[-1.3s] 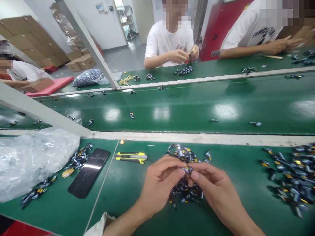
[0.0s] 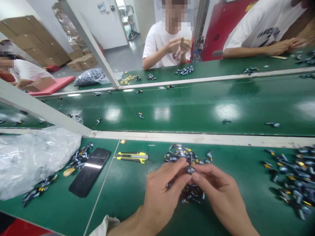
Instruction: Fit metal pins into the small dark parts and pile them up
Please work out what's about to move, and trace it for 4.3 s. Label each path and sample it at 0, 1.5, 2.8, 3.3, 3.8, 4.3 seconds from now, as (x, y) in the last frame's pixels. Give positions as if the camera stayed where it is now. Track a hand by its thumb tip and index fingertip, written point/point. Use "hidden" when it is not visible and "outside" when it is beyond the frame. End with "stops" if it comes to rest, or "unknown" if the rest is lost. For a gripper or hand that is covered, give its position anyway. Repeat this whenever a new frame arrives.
small dark earbud shell: (190, 170) (189, 176) (203, 202) (201, 193) (217, 213) (211, 201)
left hand: (187, 175)/(192, 162) (191, 179)/(192, 176) (214, 213)/(216, 182) (202, 199)/(206, 184) (228, 233)/(215, 198) (216, 206)/(212, 171)
right hand: (191, 173)/(190, 168) (192, 178)/(190, 172) (203, 194)/(195, 195) (198, 183)/(191, 204) (207, 187)/(210, 217) (201, 176)/(208, 207)

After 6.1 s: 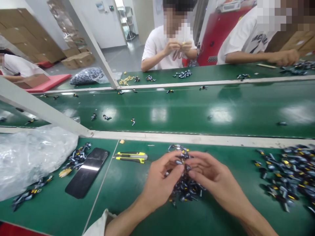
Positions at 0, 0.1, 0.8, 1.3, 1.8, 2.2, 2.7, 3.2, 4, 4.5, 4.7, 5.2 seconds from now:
small dark earbud shell: (187, 168) (187, 167) (191, 168) (194, 170) (192, 167) (194, 167) (191, 169) (193, 167) (195, 168) (197, 178) (202, 183) (207, 190)
left hand: (183, 166)/(186, 156) (183, 167)/(187, 160) (189, 174)/(194, 161) (190, 174)/(194, 166) (186, 172)/(194, 164) (188, 173)/(196, 166) (185, 169)/(193, 168) (190, 172)/(195, 167) (190, 176)/(196, 171) (200, 188)/(196, 181) (203, 193)/(198, 186) (209, 210)/(209, 182)
right hand: (189, 170)/(185, 157) (189, 171)/(185, 161) (190, 173)/(189, 164) (193, 173)/(192, 167) (190, 171)/(189, 164) (194, 173)/(194, 170) (190, 175)/(190, 172) (192, 172)/(193, 169) (190, 173)/(189, 173) (193, 177)/(199, 202) (196, 178)/(203, 206) (200, 183)/(197, 205)

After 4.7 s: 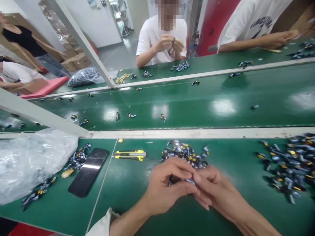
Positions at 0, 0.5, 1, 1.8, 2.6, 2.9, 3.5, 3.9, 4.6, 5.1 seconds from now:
small dark earbud shell: (190, 182) (195, 190) (192, 173) (195, 177) (192, 176) (205, 116) (274, 105) stops
small dark earbud shell: (163, 117) (163, 117) (163, 117) (163, 117) (163, 117) (163, 117) (173, 155) (181, 168) (186, 166) (188, 165)
left hand: (198, 190)/(193, 182) (205, 207)/(205, 178) (192, 178)/(194, 170) (196, 183)/(205, 171) (192, 179)/(195, 153) (172, 153)/(179, 152) (174, 157)/(175, 144) (184, 166)/(188, 167) (186, 170)/(191, 166) (187, 167)/(189, 156)
right hand: (191, 174)/(199, 203) (195, 179)/(193, 202) (192, 167)/(196, 193) (195, 172)/(198, 195) (191, 159)/(192, 179) (202, 112)/(205, 115) (176, 155)/(173, 150) (184, 171)/(179, 161) (191, 166)/(185, 158) (194, 165)/(186, 160)

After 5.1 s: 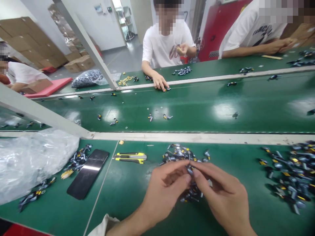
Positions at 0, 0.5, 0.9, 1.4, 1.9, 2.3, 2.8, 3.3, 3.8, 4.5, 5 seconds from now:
small dark earbud shell: (190, 170) (189, 170) (190, 169) (188, 172) (190, 177) (192, 178) (201, 212) (215, 124) (243, 119) stops
small dark earbud shell: (168, 117) (168, 117) (168, 117) (168, 117) (168, 117) (168, 117) (168, 117) (168, 117) (181, 136) (185, 171) (180, 174)
left hand: (188, 172)/(191, 161) (184, 175)/(191, 169) (185, 174)/(191, 170) (185, 177)/(192, 171) (190, 183)/(194, 176) (189, 183)/(195, 177) outside/(206, 181) (176, 159)/(181, 159) (172, 156)/(174, 149) (187, 166)/(188, 165) (183, 168)/(187, 167)
right hand: (195, 170)/(188, 165) (195, 172)/(188, 167) (192, 172)/(184, 164) (188, 172)/(183, 168) (193, 179)/(191, 174) (190, 171)/(188, 191) (197, 196)/(195, 226) (212, 121)/(215, 127) (188, 135)/(184, 135) (191, 167)/(185, 164) (189, 165)/(184, 162)

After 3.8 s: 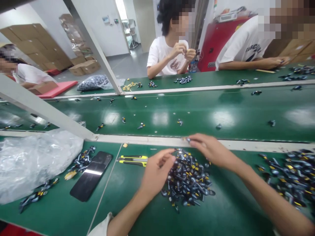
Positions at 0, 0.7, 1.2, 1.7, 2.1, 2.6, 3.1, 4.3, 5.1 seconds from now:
small dark earbud shell: (187, 140) (198, 165) (193, 168) (196, 171) (195, 164) (193, 165) (195, 166) (209, 168) (203, 163)
left hand: (176, 159)/(178, 153) (191, 169)/(192, 168) (187, 171)/(192, 169) (191, 171)/(189, 168) (188, 170)/(188, 166) (188, 171)/(189, 164) (194, 171)/(191, 172) (192, 171)/(190, 168) (193, 174)/(190, 171)
right hand: (191, 140)/(186, 140) (194, 170)/(188, 167) (193, 168)/(188, 165) (193, 170)/(187, 165) (193, 170)/(189, 165) (190, 170)/(187, 164) (192, 176)/(192, 171) (191, 169)/(184, 167) (195, 168)/(190, 163)

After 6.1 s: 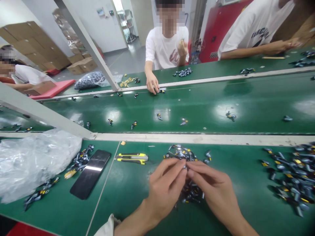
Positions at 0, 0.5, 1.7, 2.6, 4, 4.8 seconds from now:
small dark earbud shell: (186, 167) (190, 167) (206, 196) (222, 126) (236, 116) (236, 116)
small dark earbud shell: (184, 122) (184, 122) (184, 122) (184, 122) (198, 160) (185, 164)
small dark earbud shell: (159, 117) (159, 117) (159, 117) (159, 117) (160, 124) (165, 173)
left hand: (182, 171)/(190, 161) (187, 172)/(193, 164) (210, 211)/(199, 178) (175, 128)/(176, 127) (169, 124)/(168, 120) (183, 166)/(181, 155)
right hand: (189, 171)/(186, 164) (190, 169)/(187, 164) (202, 187)/(201, 195) (215, 127)/(216, 126) (196, 156)/(192, 153) (187, 169)/(180, 160)

